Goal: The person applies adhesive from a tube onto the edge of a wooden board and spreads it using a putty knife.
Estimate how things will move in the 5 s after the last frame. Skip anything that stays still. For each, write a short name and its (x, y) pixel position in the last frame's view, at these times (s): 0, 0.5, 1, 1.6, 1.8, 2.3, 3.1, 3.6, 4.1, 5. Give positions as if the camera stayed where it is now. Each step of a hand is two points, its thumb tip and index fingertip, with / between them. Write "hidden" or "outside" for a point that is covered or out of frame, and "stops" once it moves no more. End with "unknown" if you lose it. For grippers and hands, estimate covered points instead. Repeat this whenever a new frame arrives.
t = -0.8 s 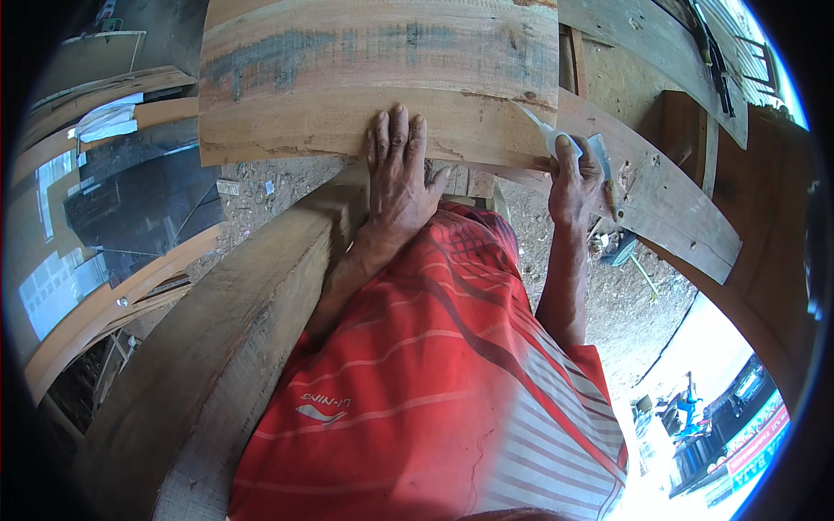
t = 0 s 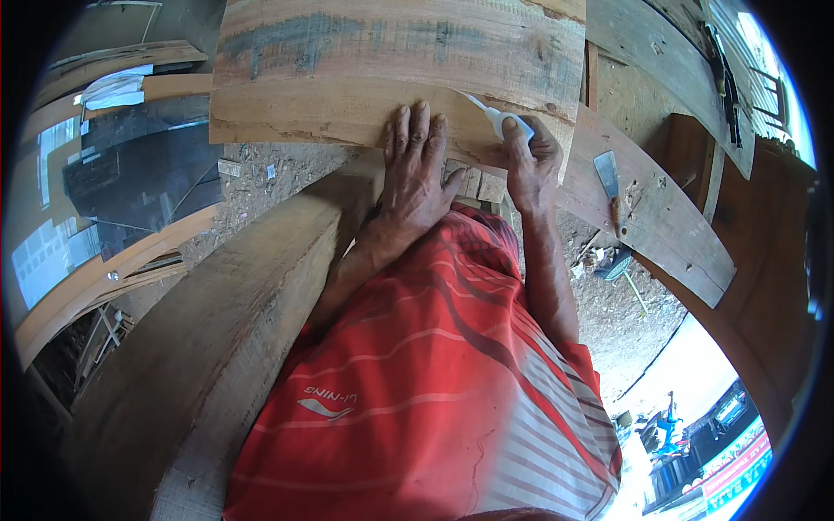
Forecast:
small white glue bottle with long nozzle: (506, 125) (504, 121) (512, 124) (511, 125) (516, 128) (518, 127) (522, 130) (527, 133) (529, 134) (551, 192)
right hand: (508, 119)/(498, 122) (507, 116)/(498, 119) (515, 120)/(505, 123) (515, 120)/(505, 123) (521, 124)/(509, 127) (523, 124)/(512, 126) (528, 126)/(516, 128) (532, 127)/(519, 129) (536, 129)/(523, 130) (562, 193)/(545, 185)

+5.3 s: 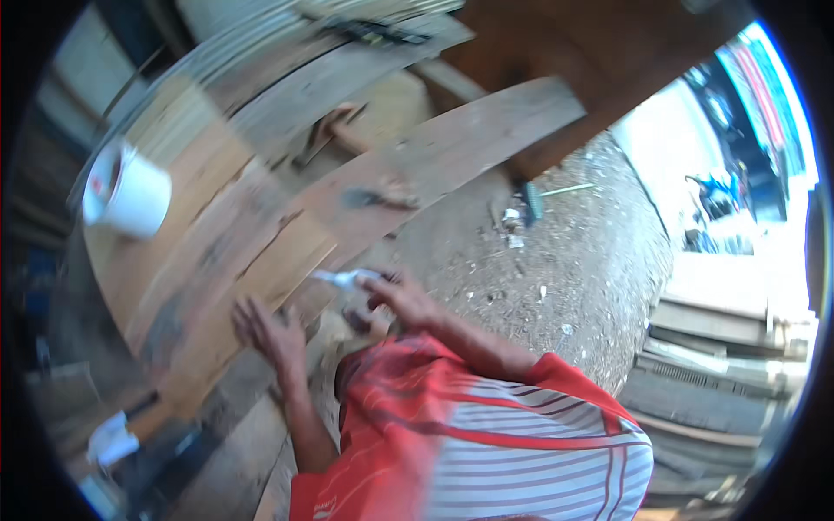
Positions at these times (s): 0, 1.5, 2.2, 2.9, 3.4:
small white glue bottle with long nozzle: (352, 279) (365, 469) (414, 479) (302, 467) (246, 461)
left hand: (285, 313)/(245, 300) (331, 447)/(318, 423) (301, 459)/(292, 453) (239, 425)/(243, 420) (162, 374)/(183, 363)
right hand: (357, 278)/(351, 282) (363, 482)/(362, 468) (411, 488)/(406, 477) (300, 475)/(301, 465) (247, 471)/(254, 463)

